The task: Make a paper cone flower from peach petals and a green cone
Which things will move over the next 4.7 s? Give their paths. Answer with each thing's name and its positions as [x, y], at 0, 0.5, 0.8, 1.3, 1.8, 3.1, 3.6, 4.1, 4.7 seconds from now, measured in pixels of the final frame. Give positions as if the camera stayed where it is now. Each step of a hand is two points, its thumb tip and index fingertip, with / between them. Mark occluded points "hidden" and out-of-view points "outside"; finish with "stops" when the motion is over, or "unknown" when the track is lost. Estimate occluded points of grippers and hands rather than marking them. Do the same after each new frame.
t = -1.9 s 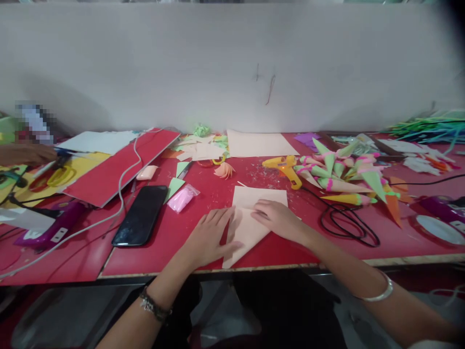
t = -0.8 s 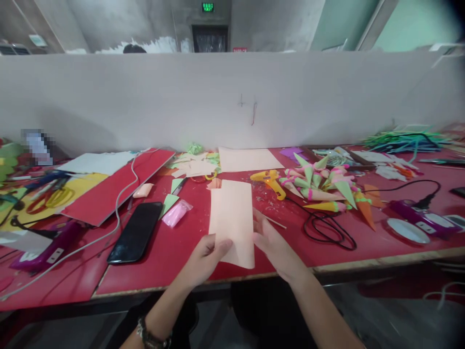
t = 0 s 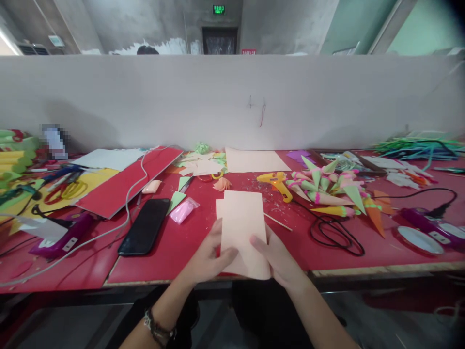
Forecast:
peach paper sheet: [243, 233] [244, 231] [241, 238] [241, 233] [235, 241] [244, 249] [243, 249] [246, 246] [231, 236]
light green paper cone piece: [177, 201] [177, 201] [177, 201] [177, 201] [177, 201] [183, 196] [189, 192] [196, 195] hidden
left hand: [237, 247]/[244, 242] [235, 234]/[242, 233] [237, 243]/[244, 271] [239, 247]/[244, 242] [230, 233]/[232, 240] [190, 200]/[184, 199] [191, 194]/[188, 186] [198, 199]/[194, 190] [208, 239]/[204, 222]
right hand: [249, 236]/[247, 216] [247, 234]/[252, 212] [245, 237]/[247, 216] [242, 241]/[243, 221] [239, 244]/[238, 224] [251, 231]/[243, 222] [252, 232]/[245, 224] [254, 229]/[248, 221] [244, 221]/[243, 217]

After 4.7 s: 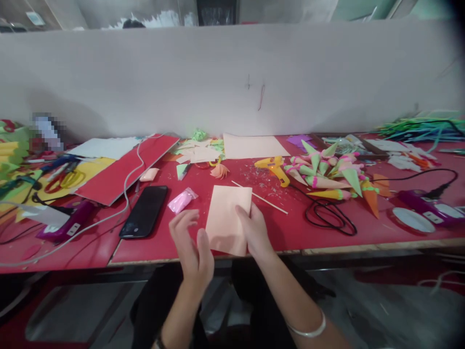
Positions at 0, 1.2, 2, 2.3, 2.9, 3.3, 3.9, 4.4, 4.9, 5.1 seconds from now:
peach paper sheet: [229, 219] [233, 225] [234, 228] [231, 235] [231, 241] [232, 241] [230, 253] [230, 256] stops
left hand: [204, 221]/[201, 205] [229, 209]/[229, 221] [229, 213]/[235, 218] [228, 217]/[232, 225] [225, 218]/[230, 226] [226, 219]/[230, 225] [221, 217]/[223, 210] [215, 212]/[219, 211] [218, 214]/[216, 201] [224, 218]/[226, 211]
right hand: [242, 205]/[240, 201] [239, 211]/[236, 205] [237, 213]/[235, 210] [249, 206]/[243, 207] [250, 207]/[251, 220] [249, 206]/[250, 223] [244, 211]/[244, 226] [242, 211]/[238, 225] [241, 212]/[239, 226] [243, 213]/[246, 228]

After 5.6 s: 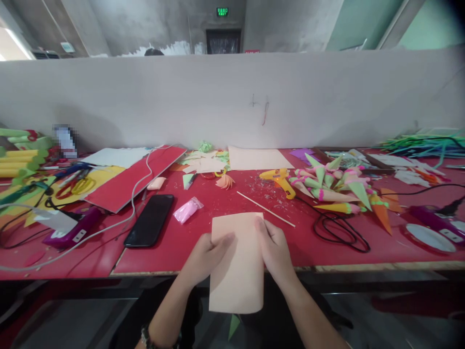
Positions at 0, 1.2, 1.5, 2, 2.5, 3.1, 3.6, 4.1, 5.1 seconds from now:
peach paper sheet: [237, 263] [234, 249] [250, 278] [250, 273] [237, 265] [243, 254] [261, 267] [262, 268] [253, 235]
left hand: [232, 235]/[236, 246] [218, 221]/[215, 206] [229, 246]/[226, 250] [224, 237]/[212, 254] [215, 237]/[206, 256] [231, 228]/[228, 232] [223, 230]/[220, 239] [231, 240]/[225, 244] [219, 174]/[222, 175]
right hand: [255, 219]/[259, 238] [245, 223]/[252, 242] [236, 247]/[254, 260] [247, 235]/[248, 242] [261, 215]/[258, 217] [244, 227]/[247, 234] [254, 228]/[260, 239] [259, 231]/[261, 241] [275, 229]/[271, 236]

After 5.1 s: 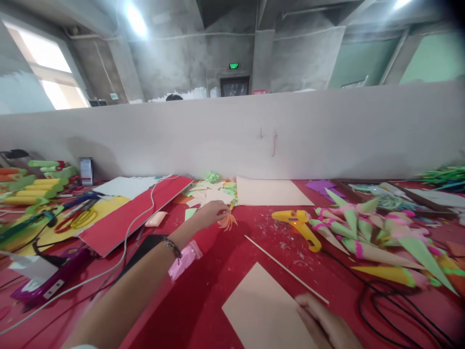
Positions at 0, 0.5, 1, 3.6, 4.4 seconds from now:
peach paper sheet: [267, 312] [266, 321] [264, 330] [245, 348] outside
peach paper petal flower: [227, 220] [192, 185] [189, 190] stops
left hand: [225, 212]/[229, 213] [190, 184]/[196, 181] [228, 235]/[234, 239] [233, 304]/[229, 312] [218, 329]/[213, 344]

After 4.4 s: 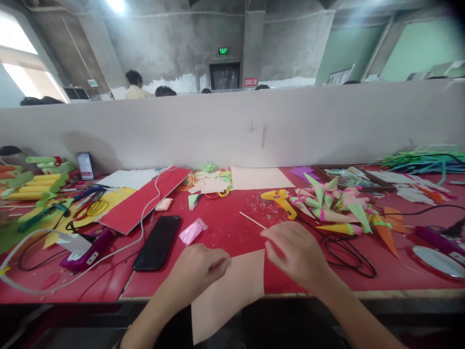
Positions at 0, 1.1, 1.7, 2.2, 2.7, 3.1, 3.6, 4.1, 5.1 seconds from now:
peach paper sheet: [227, 293] [242, 251] [248, 268] [245, 259] [240, 255] [234, 256] [234, 260] [236, 262] [237, 264]
left hand: [226, 260]/[223, 269] [239, 254]/[244, 251] [256, 273]/[252, 270] [256, 282]/[253, 266] [243, 277]/[244, 257] [235, 272]/[238, 254] [232, 273]/[234, 257] [236, 276]/[236, 264] [236, 266]/[240, 261]
right hand: [270, 241]/[262, 241] [255, 252]/[257, 236] [243, 292]/[248, 266] [245, 302]/[242, 268] [239, 292]/[242, 268] [232, 279]/[238, 264] [231, 278]/[236, 266] [234, 283]/[236, 268] [239, 269]/[232, 262]

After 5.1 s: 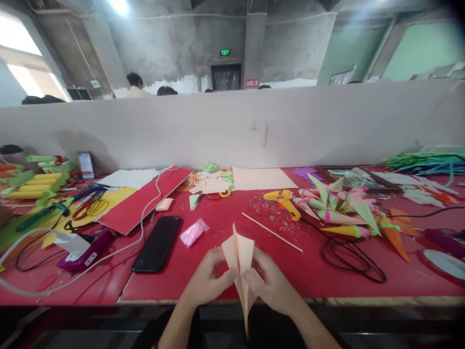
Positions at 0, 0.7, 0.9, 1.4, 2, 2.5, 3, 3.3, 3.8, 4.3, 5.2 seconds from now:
peach paper sheet: [240, 267] [242, 256] [244, 258] [242, 264] [245, 259] [266, 243] [252, 246] [243, 242] [291, 234] [267, 257] [256, 256]
peach paper half sheet: hidden hidden hidden hidden hidden hidden hidden hidden [198, 227] [192, 232] [189, 234]
left hand: [240, 269]/[244, 263] [226, 227]/[225, 210] [236, 217]/[234, 228] [232, 217]/[222, 236] [222, 217]/[216, 234] [226, 230]/[228, 226] [219, 225]/[213, 243] [204, 221]/[196, 240] [187, 217]/[186, 233] [210, 231]/[207, 211] [253, 277]/[249, 239]
right hand: [242, 272]/[235, 265] [265, 240]/[255, 242] [269, 239]/[259, 243] [266, 238]/[260, 245] [267, 237]/[261, 242] [288, 228]/[279, 226] [284, 232]/[272, 228] [274, 233]/[268, 234] [300, 228]/[294, 225] [273, 240]/[273, 227] [260, 252]/[262, 257]

